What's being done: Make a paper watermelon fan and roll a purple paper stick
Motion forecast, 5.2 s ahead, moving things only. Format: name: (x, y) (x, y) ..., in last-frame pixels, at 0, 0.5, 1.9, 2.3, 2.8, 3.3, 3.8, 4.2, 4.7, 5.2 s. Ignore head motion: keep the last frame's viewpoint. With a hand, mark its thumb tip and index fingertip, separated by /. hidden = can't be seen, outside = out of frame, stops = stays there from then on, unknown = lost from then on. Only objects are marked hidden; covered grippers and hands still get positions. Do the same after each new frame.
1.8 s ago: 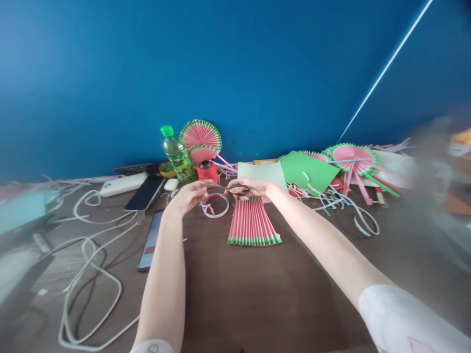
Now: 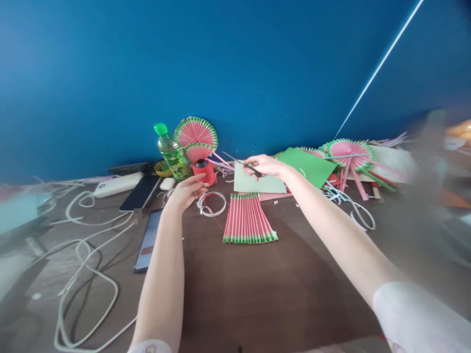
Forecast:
black-handled scissors: (248, 167) (268, 182) (272, 180) stops
pink pleated paper with green edges: (247, 218) (247, 218) (247, 215) (244, 213) (264, 209) (268, 208) (256, 211) (253, 210) (256, 199) (250, 193)
left hand: (204, 185)/(206, 176) (204, 173)/(206, 163) (250, 220)/(244, 219) (249, 218)/(243, 217) (248, 201)/(247, 202) (253, 208)/(250, 215) (262, 212)/(254, 216) (252, 212)/(251, 213) (255, 203)/(256, 203) (254, 191)/(257, 193)
right hand: (241, 173)/(241, 169) (274, 188)/(270, 176) (249, 205)/(250, 208) (245, 197)/(248, 203) (249, 181)/(252, 186) (281, 196)/(286, 199) (257, 200)/(260, 205) (249, 196)/(253, 202) (261, 165)/(259, 171) (254, 188)/(250, 189)

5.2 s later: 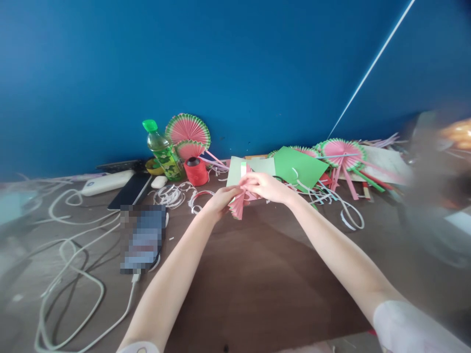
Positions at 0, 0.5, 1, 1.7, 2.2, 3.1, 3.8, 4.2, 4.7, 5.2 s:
pink pleated paper with green edges: (241, 192) (242, 188) (239, 187) (235, 185) (235, 185) (243, 204) (236, 204) (232, 185) (242, 204) (241, 220)
left hand: (245, 190)/(248, 192) (245, 188)/(244, 188) (240, 185)/(244, 186) (238, 181)/(234, 184) (236, 181)/(233, 182) (244, 200)/(243, 202) (243, 202)/(242, 204) (229, 183)/(229, 183) (243, 199)/(241, 203) (239, 216)/(241, 220)
right hand: (245, 188)/(241, 189) (242, 185)/(248, 183) (240, 187)/(244, 186) (242, 186)/(247, 188) (243, 188)/(244, 191) (251, 199)/(253, 203) (244, 199)/(245, 207) (239, 189)/(241, 195) (247, 206)/(249, 207) (245, 213)/(244, 214)

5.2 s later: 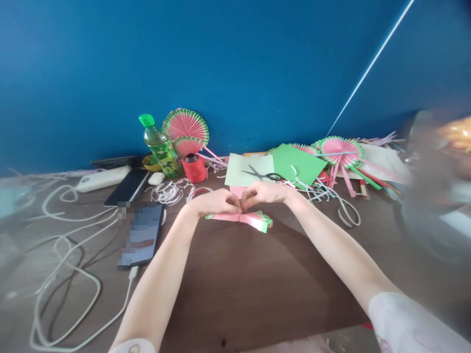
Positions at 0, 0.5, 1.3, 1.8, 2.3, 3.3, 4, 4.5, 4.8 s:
pink pleated paper with green edges: (239, 217) (235, 194) (235, 181) (239, 189) (244, 193) (246, 217) (248, 184) (240, 174) (238, 173)
left hand: (237, 213)/(239, 216) (233, 187)/(234, 191) (236, 176)/(233, 181) (240, 183)/(237, 185) (241, 190)/(242, 193) (243, 207)/(244, 208) (242, 184)/(242, 186) (237, 176)/(235, 180) (236, 176)/(237, 178)
right hand: (243, 209)/(242, 211) (240, 187)/(241, 194) (240, 182)/(240, 185) (239, 177)/(240, 186) (239, 179)/(240, 196) (249, 214)/(249, 212) (256, 181)/(255, 182) (248, 172)/(247, 174) (245, 171)/(246, 174)

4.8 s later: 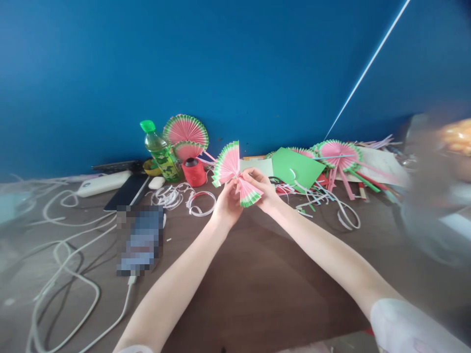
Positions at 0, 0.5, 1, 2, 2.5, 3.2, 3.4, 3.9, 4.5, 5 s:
pink pleated paper with green edges: (238, 177) (234, 182) (237, 184) (235, 199) (241, 202) stops
left hand: (236, 180)/(237, 182) (231, 180)/(229, 183) (231, 185)/(232, 186) (235, 196)/(235, 197) (240, 200)/(242, 201) (241, 199)/(243, 199) (240, 199)/(241, 200) (241, 197)/(241, 199) (243, 197)/(243, 199) (245, 200)/(244, 200)
right hand: (244, 176)/(245, 178) (240, 182)/(241, 182) (241, 180)/(243, 183) (239, 194)/(240, 200) (242, 191)/(244, 196) (242, 192)/(244, 196) (243, 191)/(244, 194) (241, 192)/(245, 196) (242, 191)/(250, 196) (241, 195)/(249, 200)

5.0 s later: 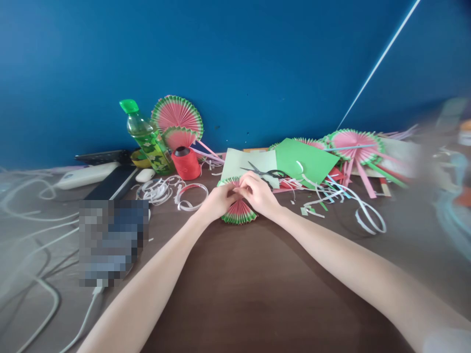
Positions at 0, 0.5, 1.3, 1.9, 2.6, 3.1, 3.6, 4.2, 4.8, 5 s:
left hand: (241, 195)/(240, 196) (241, 194)/(243, 196) (243, 193)/(243, 197) (239, 194)/(238, 197) (240, 192)/(236, 195) (234, 191)/(235, 190) (235, 191)/(237, 189) (239, 191)/(237, 187) stops

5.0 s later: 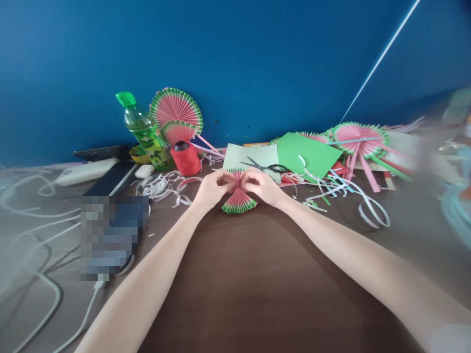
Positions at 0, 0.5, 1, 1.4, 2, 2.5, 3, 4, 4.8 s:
right hand: (243, 186)/(244, 190) (246, 188)/(250, 192) (242, 190)/(244, 193) (240, 188)/(241, 189) (237, 185)/(242, 187) (235, 187)/(232, 185) (238, 184)/(237, 185) (239, 182)/(235, 182) (239, 182)/(234, 182)

